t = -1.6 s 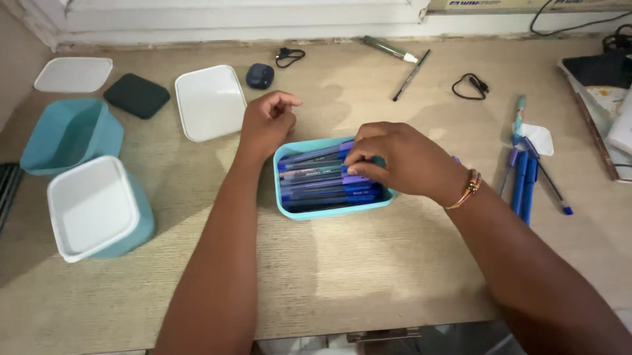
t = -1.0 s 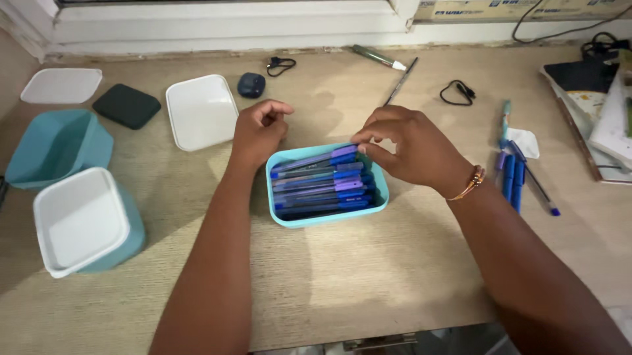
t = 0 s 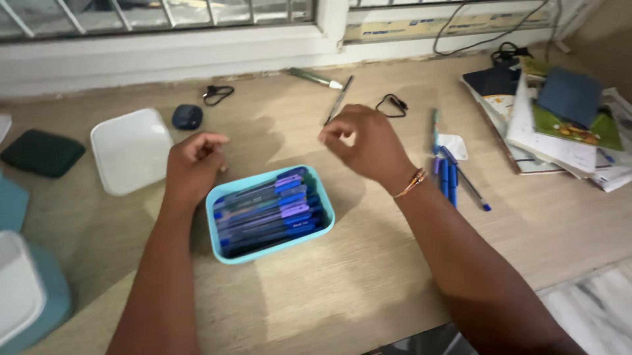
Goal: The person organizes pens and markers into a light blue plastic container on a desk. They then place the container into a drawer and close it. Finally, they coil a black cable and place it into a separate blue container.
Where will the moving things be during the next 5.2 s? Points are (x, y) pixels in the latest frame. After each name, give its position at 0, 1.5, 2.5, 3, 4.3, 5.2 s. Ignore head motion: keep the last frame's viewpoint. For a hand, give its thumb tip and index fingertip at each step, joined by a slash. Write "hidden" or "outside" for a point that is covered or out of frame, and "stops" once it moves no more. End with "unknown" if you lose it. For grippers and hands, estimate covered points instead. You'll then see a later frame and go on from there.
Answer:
light blue container of pens: (271, 214) (280, 232) (281, 239) stops
purple-capped pen: hidden (413, 203) (372, 243) (311, 236) (323, 277) (323, 277)
left hand: (219, 156)/(226, 142) (221, 197)/(234, 189) (253, 159)/(269, 146) (262, 166)/(278, 150) (260, 161)/(279, 151) (278, 184)/(286, 173)
right hand: (323, 139)/(325, 139) (416, 260)/(415, 243) (395, 240)/(390, 232) (331, 208)/(323, 214) (351, 251)/(347, 242) (421, 241)/(429, 213)

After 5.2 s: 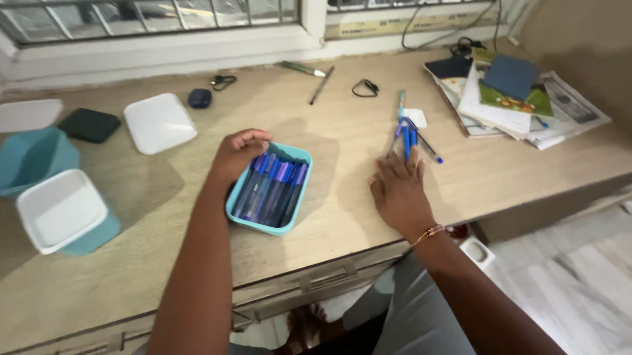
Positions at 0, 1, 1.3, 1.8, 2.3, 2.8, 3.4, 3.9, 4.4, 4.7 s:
light blue container of pens: (270, 188) (296, 202) stops
purple-capped pen: (394, 141) (356, 162) (355, 153) (286, 176) (288, 182) (293, 185) stops
clear pen with dark blue cap: (425, 141) (425, 141) (425, 141) (425, 141) (425, 141) (425, 141) (425, 141) (424, 145) (342, 138) (288, 178)
left hand: (265, 147)/(271, 139) (215, 183)/(217, 179) (253, 170)/(258, 168) (250, 171)/(263, 175) (264, 188)/(266, 173) (262, 183)/(265, 176) (257, 186)/(260, 175) (259, 181)/(262, 175) (261, 180)/(265, 178) (253, 174)/(260, 178)
right hand: (373, 181)/(379, 161) (381, 178)/(376, 168) (384, 175)/(374, 165) (314, 175)/(303, 173) (312, 186)/(307, 181) (354, 176)/(348, 168) (427, 164)/(436, 144) (434, 161)/(433, 158) (374, 165)/(376, 150) (321, 184)/(323, 178)

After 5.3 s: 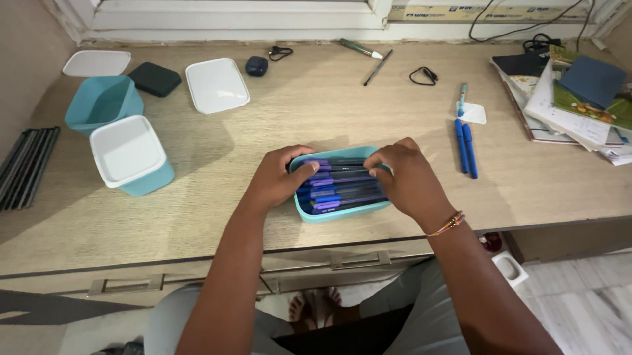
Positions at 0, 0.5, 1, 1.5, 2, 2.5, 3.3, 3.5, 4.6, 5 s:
solid blue pen: (470, 151) (470, 151) (472, 149) (471, 150) (393, 170) (345, 181) stops
solid blue pen: (461, 146) (461, 146) (461, 146) (461, 146) (461, 146) (461, 146) (461, 146) (461, 146) (426, 146) (347, 155)
left hand: (317, 166)/(317, 156) (316, 160)/(313, 153) (313, 161)/(310, 154) (306, 171)/(306, 149) (307, 161)/(307, 152) (312, 174)/(312, 155) (309, 177)/(306, 142) (303, 167)/(295, 134) (300, 166)/(297, 147) (299, 162)/(305, 150)
right hand: (372, 173)/(370, 166) (456, 159)/(459, 155) (475, 173)/(482, 171) (490, 173)/(494, 176) (434, 183)/(439, 180) (384, 177)/(386, 173) (403, 177)/(417, 161) (439, 179)/(474, 155) (444, 171)/(453, 167) (382, 167)/(382, 157)

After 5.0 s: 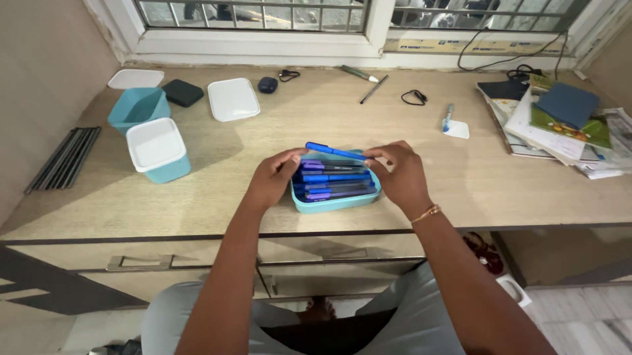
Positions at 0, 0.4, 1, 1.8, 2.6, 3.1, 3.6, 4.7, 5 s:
solid blue pen: (337, 152) (330, 161) (331, 166) stops
teal patterned pen: (447, 117) (447, 117) (447, 117) (447, 117) (416, 125) (412, 126) (348, 149) (333, 172) (333, 172)
left hand: (298, 159)/(304, 151) (299, 160)/(305, 155) (306, 168)/(311, 156) (311, 168)/(302, 143) (306, 166)/(297, 146) (294, 160)/(298, 148) (290, 155)/(297, 150) (300, 160)/(302, 151) (253, 165)/(246, 142)
right hand: (366, 162)/(366, 154) (357, 163)/(357, 156) (360, 162)/(358, 156) (415, 142)/(435, 120) (430, 134)/(433, 128) (424, 140)/(426, 135) (379, 153)/(376, 148) (394, 156)/(390, 148) (378, 170)/(387, 142)

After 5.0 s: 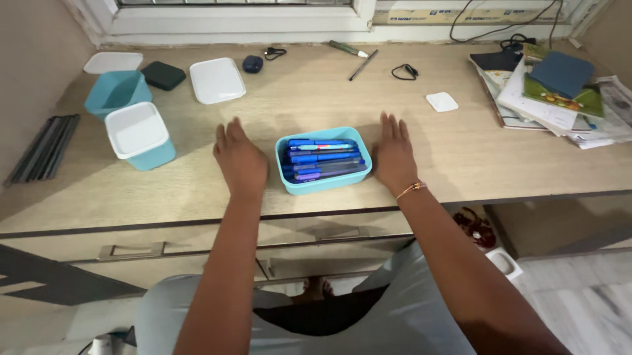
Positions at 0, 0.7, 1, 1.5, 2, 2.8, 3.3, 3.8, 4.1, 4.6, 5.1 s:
white rectangular lid: (217, 81) (217, 81) (217, 81) (217, 81) (217, 81) (232, 99) (224, 135) (232, 172) (238, 197) (219, 186) (334, 154)
left hand: (246, 144)/(237, 121) (273, 163)/(251, 143) (267, 190)/(246, 170) (268, 181)/(242, 158) (254, 155)/(232, 135) (249, 123)/(244, 115) (264, 155)/(239, 132) (277, 199)/(250, 172) (256, 227)/(257, 197) (206, 219)/(203, 200) (297, 160)/(282, 139)
right hand: (374, 145)/(383, 115) (373, 158)/(383, 131) (382, 183)/(391, 156) (380, 175)/(387, 150) (365, 146)/(373, 114) (371, 137)/(369, 115) (370, 157)/(376, 132) (370, 157)/(378, 133) (373, 160)/(379, 135) (388, 175)/(387, 172) (367, 140)/(367, 110)

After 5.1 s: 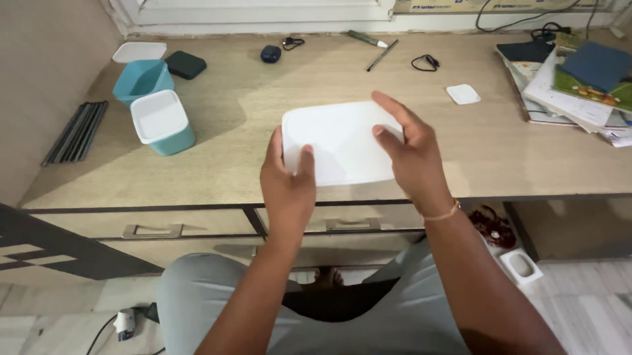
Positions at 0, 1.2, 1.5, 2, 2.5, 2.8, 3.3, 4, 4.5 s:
left hand: (307, 149)/(293, 127) (296, 137)/(290, 130) (298, 139)/(295, 132) (299, 135)/(303, 131) (302, 135)/(307, 136) (302, 138)/(305, 134) (300, 138)/(301, 134) (301, 125)/(309, 119) (317, 136)/(322, 132)
right hand: (377, 131)/(379, 100) (360, 128)/(364, 112) (366, 129)/(365, 118) (370, 125)/(363, 123) (359, 125)/(357, 133) (359, 124)/(354, 130) (362, 128)/(356, 127) (366, 113)/(357, 118) (373, 123)/(363, 127)

